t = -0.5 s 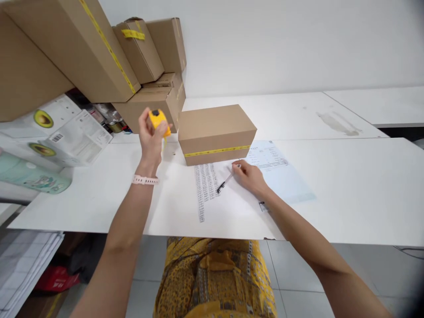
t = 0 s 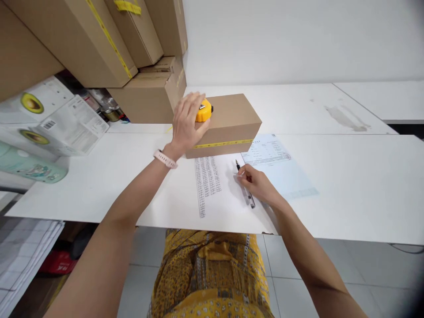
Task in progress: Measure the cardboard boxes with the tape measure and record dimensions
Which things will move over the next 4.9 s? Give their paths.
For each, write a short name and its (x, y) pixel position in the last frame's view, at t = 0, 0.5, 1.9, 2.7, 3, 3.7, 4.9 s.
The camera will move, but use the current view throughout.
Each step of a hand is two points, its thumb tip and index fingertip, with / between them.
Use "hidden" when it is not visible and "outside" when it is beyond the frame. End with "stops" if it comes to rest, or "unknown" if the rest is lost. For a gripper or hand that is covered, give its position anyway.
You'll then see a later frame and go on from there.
black and clear pen: (245, 184) (240, 194) (209, 193) (210, 194) (210, 193) (211, 193) (213, 193)
left hand: (209, 126)/(207, 103) (216, 190)/(223, 169) (205, 197)/(221, 175) stops
right hand: (238, 178)/(240, 177) (254, 189)/(245, 200) (207, 198)/(212, 204) stops

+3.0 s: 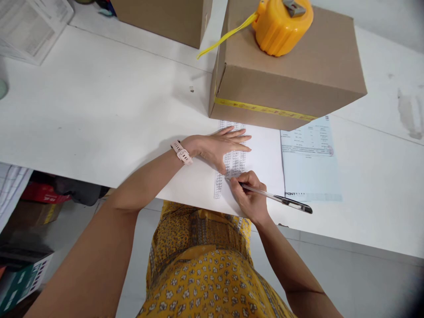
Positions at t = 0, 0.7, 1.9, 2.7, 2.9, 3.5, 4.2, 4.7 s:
yellow tape measure: (282, 25) (282, 25) (282, 25) (282, 25) (282, 25) (282, 25) (282, 25) (289, 16)
black and clear pen: (270, 195) (271, 195) (274, 195) (276, 196) (275, 196) (295, 201) (287, 183) (290, 183)
left hand: (231, 178)/(250, 152) (231, 178)/(250, 152) (228, 176)/(249, 152) (229, 176)/(250, 152) (229, 177)/(250, 151) (223, 174)/(249, 151) (307, 72)/outside (297, 40)/(298, 11)
right hand: (232, 179)/(237, 187) (233, 179)/(239, 188) (235, 178)/(240, 186) (236, 177)/(242, 187) (237, 177)/(242, 187) (270, 169)/(273, 168) (298, 168)/(289, 158) (298, 167)/(288, 159)

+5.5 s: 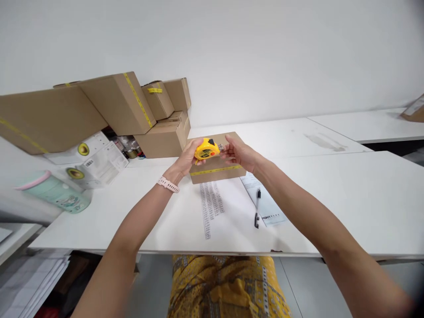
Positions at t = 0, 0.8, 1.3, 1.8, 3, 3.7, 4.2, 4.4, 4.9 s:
small cardboard box with yellow tape: (217, 161) (217, 161) (217, 161) (217, 161) (213, 157) (214, 159) (224, 154) stops
yellow tape measure: (207, 149) (168, 150) (174, 150) (190, 177) (217, 170) (183, 177) (181, 164) (211, 193) (225, 212)
left hand: (207, 136)/(209, 145) (168, 141)/(170, 147) (175, 140)/(177, 147) (192, 175)/(201, 174) (216, 157)/(220, 163) (185, 172)/(180, 170) (186, 158)/(179, 155) (213, 189)/(207, 179) (227, 207)/(225, 198)
right hand: (222, 134)/(223, 149) (238, 140)/(241, 143) (236, 140)/(238, 147) (230, 122)/(230, 130) (229, 137)/(227, 138) (249, 143)/(240, 147) (246, 136)/(249, 130) (246, 136)/(241, 132) (244, 137)/(233, 131)

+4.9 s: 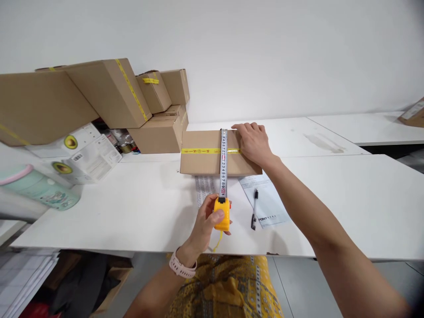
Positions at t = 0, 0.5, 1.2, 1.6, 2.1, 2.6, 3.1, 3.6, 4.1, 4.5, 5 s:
small cardboard box with yellow tape: (220, 153) (220, 153) (221, 179) (219, 164) (212, 160) stops
yellow tape measure: (222, 214) (225, 213) (165, 210) (168, 192) (199, 224) (217, 230) (189, 148) (193, 151) stops
black and clear pen: (254, 208) (254, 208) (254, 208) (254, 208) (254, 208) (254, 208) (257, 206) (279, 216) (248, 213) (243, 208) (244, 212)
left hand: (224, 210)/(222, 199) (228, 209)/(223, 198) (164, 206)/(159, 195) (168, 188)/(165, 181) (195, 222)/(192, 194) (222, 250)/(212, 203) (200, 154)/(187, 137) (214, 203)/(222, 200) (215, 211)/(223, 199) (215, 211)/(223, 201) (215, 212)/(223, 203)
right hand: (244, 135)/(232, 128) (234, 137)/(221, 130) (260, 169)/(258, 155) (264, 156)/(255, 146) (270, 158)/(258, 159) (250, 197)/(243, 199) (250, 197)/(256, 190) (255, 214)/(250, 208) (220, 209)/(227, 217) (218, 210)/(227, 214) (218, 212)/(226, 217)

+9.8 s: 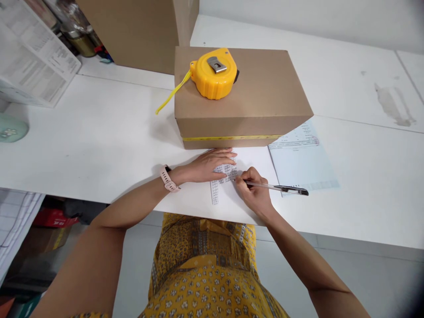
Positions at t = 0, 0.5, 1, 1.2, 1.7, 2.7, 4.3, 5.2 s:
yellow tape measure: (215, 73) (215, 73) (215, 73) (219, 72) (253, 143) (140, 74) (235, 190) (268, 173)
black and clear pen: (272, 186) (286, 188) (272, 194) stops
left hand: (224, 175)/(236, 166) (225, 175)/(236, 166) (234, 165)/(241, 161) (238, 83)/(244, 39) (321, 174)/(293, 102) (146, 50)/(157, 58) (273, 204)/(253, 184) (328, 161)/(276, 165)
right hand: (236, 178)/(245, 184) (248, 171)/(254, 179) (276, 175)/(270, 155) (277, 168)/(276, 153) (333, 159)/(278, 159) (298, 75)/(301, 78) (262, 41)/(266, 49) (256, 44)/(263, 43)

